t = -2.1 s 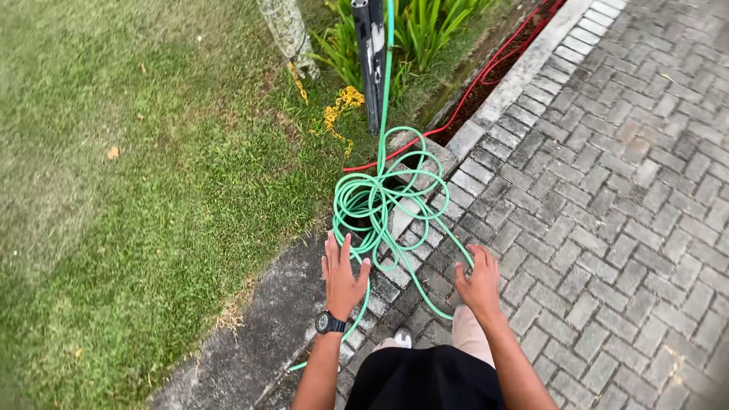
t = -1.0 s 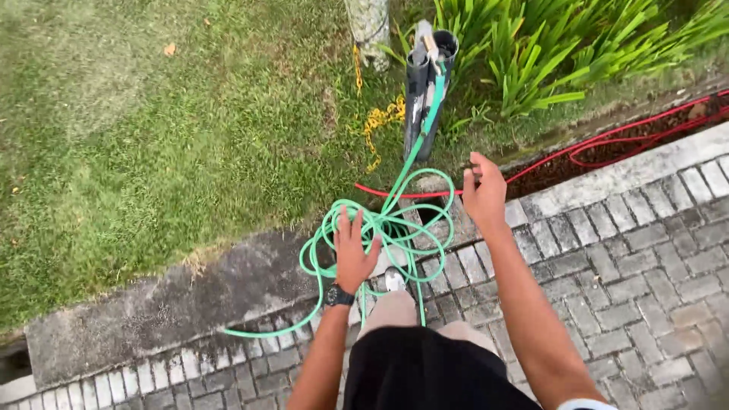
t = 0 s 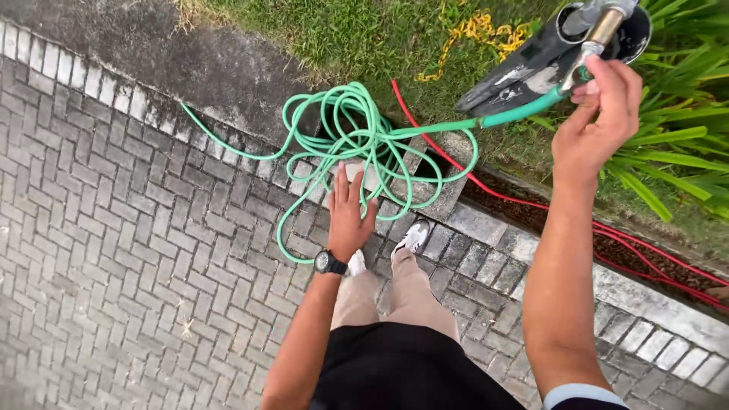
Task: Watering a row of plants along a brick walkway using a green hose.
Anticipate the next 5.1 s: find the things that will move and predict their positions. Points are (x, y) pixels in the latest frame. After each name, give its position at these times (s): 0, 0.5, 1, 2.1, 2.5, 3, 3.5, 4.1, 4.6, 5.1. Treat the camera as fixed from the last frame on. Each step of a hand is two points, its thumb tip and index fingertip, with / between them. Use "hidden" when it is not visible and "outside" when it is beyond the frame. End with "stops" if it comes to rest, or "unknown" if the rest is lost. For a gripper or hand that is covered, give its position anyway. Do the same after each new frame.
small metal tap handle: (581, 75) (647, 46) hidden (610, 25) (611, 16) (709, 9) stops
left hand: (375, 202)/(359, 171) (370, 217)/(348, 194) (347, 232)/(324, 216) (426, 176)/(409, 146) (406, 192)/(385, 172) (392, 222)/(366, 205) (302, 245)/(275, 235) (247, 222)/(221, 209) (245, 224)/(224, 214) (211, 211)/(194, 202)
right hand: (599, 85)/(594, 60) (584, 100)/(609, 76) (483, 165)/(487, 149) (607, 27)/(625, 12) (610, 22)/(624, 6) (688, 29)/outside (377, 197)/(379, 181) (328, 179)/(330, 163) (305, 186)/(305, 171) (294, 199)/(297, 183)

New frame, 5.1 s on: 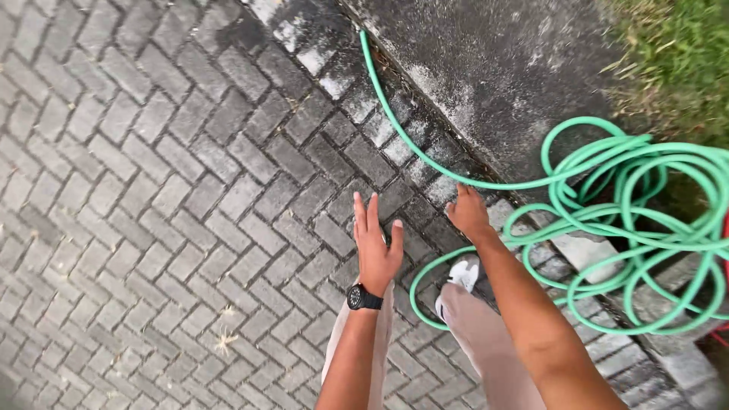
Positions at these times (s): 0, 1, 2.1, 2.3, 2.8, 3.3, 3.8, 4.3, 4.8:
green garden hose: (621, 211) (536, 197) (577, 213) (571, 247) (573, 275) (695, 253) (722, 378) outside outside
left hand: (397, 222)/(373, 194) (403, 174)/(388, 171) outside outside outside outside outside outside outside
right hand: (450, 203)/(461, 183) (450, 245)/(462, 238) outside outside unknown

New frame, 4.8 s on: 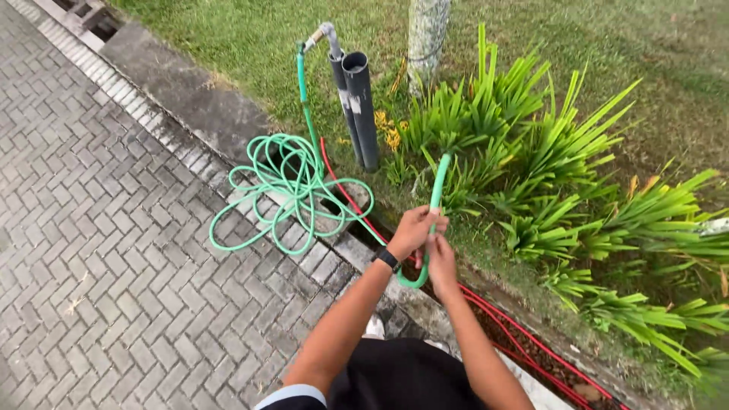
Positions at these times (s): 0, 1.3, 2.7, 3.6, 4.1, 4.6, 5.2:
green garden hose: (298, 191) (303, 165) (319, 209) (286, 174) (304, 190) (316, 204) (324, 210)
left hand: (435, 212)/(441, 211) (438, 171)/(450, 178) (381, 225)/(375, 211) (409, 248)/(398, 215) (430, 267)/(436, 255) (465, 300)/(475, 283) (413, 329)/(418, 291)
right hand: (432, 238)/(423, 241) (447, 200)/(439, 220) (492, 261)/(493, 282) (433, 211)/(434, 232) (519, 206)/(515, 228) (554, 232)/(560, 253) (482, 274)/(488, 295)

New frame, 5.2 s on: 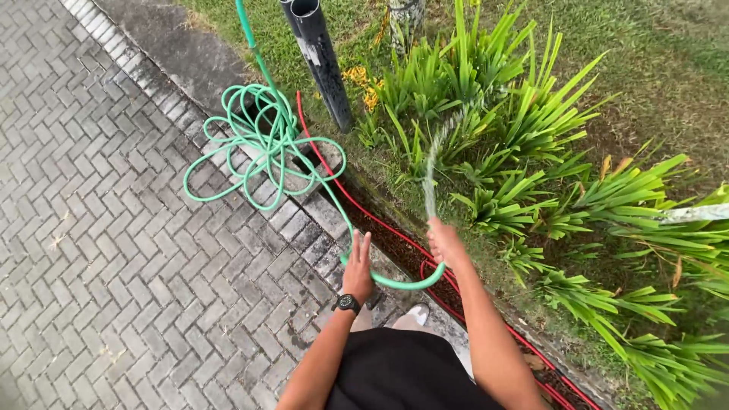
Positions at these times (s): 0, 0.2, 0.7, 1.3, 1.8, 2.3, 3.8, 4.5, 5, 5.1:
green garden hose: (273, 148) (281, 160) (303, 168) (268, 165) (276, 172) (314, 202) (265, 170) (282, 198) (354, 256) (351, 263)
left hand: (363, 271)/(367, 233) (370, 270)/(368, 233) (393, 266)/(390, 232) (361, 242)/(349, 247) (324, 215)/(335, 219) (383, 221)/(400, 236) (319, 265)/(321, 276) (450, 318)/(440, 332) (448, 353)/(446, 364) (441, 356)/(440, 367)
right hand: (431, 218)/(434, 238) (458, 216)/(460, 238) (468, 213)/(473, 233) (438, 215)/(440, 238) (561, 271)/(553, 293) (563, 288)/(563, 316) (459, 263)/(460, 284) (516, 318)/(511, 339) (573, 360)/(572, 382) (589, 356)/(586, 381)

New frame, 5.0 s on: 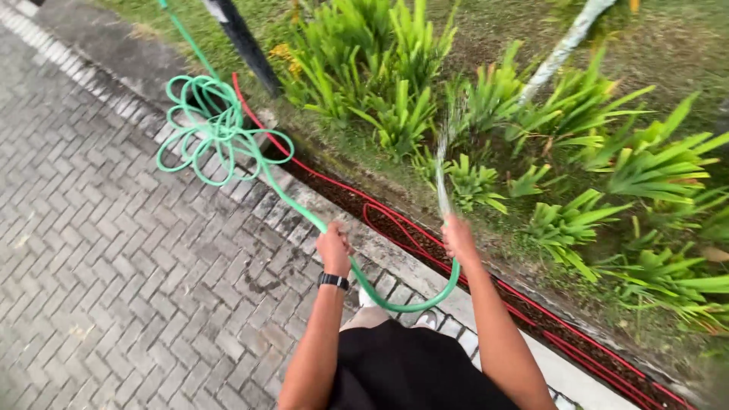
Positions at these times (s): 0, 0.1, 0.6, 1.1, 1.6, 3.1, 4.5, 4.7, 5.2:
green garden hose: (226, 132) (225, 139) (214, 135) (204, 135) (213, 133) (158, 101) (194, 119) (195, 120) (176, 120)
left hand: (336, 223)/(335, 233) (331, 227)/(331, 237) (305, 231)/(306, 244) (315, 247)/(314, 256) (313, 247)/(313, 257) (244, 192)/(244, 199) (313, 198)/(311, 208) (305, 204)/(304, 213) (282, 205)/(282, 214)
right hand: (447, 214)/(447, 233) (459, 208)/(458, 229) (435, 208)/(438, 223) (414, 240)/(415, 256) (448, 213)/(447, 232) (343, 153)/(348, 174) (435, 179)/(431, 197) (422, 187)/(420, 205) (411, 194)/(411, 210)

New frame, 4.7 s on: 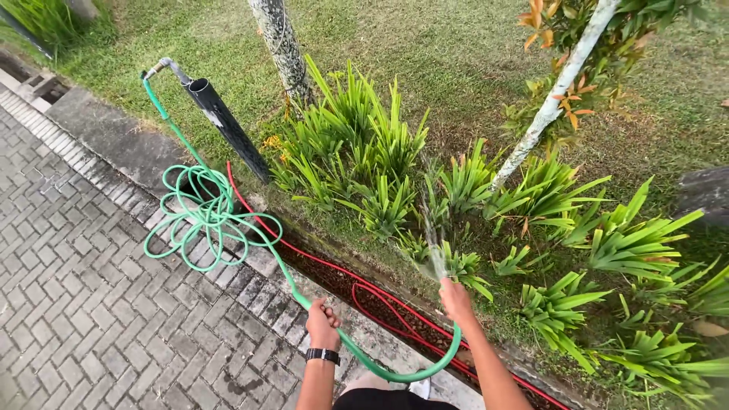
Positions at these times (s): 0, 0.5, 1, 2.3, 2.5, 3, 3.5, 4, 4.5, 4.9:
green garden hose: (214, 216) (195, 215) (167, 230) (222, 254) (213, 254) (211, 233) (234, 253) (261, 260) (246, 262) (233, 262)
left hand: (321, 298)/(320, 308) (296, 299)/(296, 309) (318, 298)/(317, 309) (417, 336)/(418, 340) (393, 327)/(388, 337) (358, 351)/(355, 363) (382, 390)/(381, 403) (408, 393)/(409, 406) (393, 397)/outside (370, 386)/(370, 401)
right hand: (445, 277)/(445, 297) (433, 283)/(434, 301) (447, 311)/(444, 329) (583, 380)/(577, 404) (530, 355)/(525, 377) (495, 340)/(496, 364) (520, 353)/(522, 377) (534, 361)/(537, 384) (530, 349)/(535, 374) (525, 323)/(528, 345)

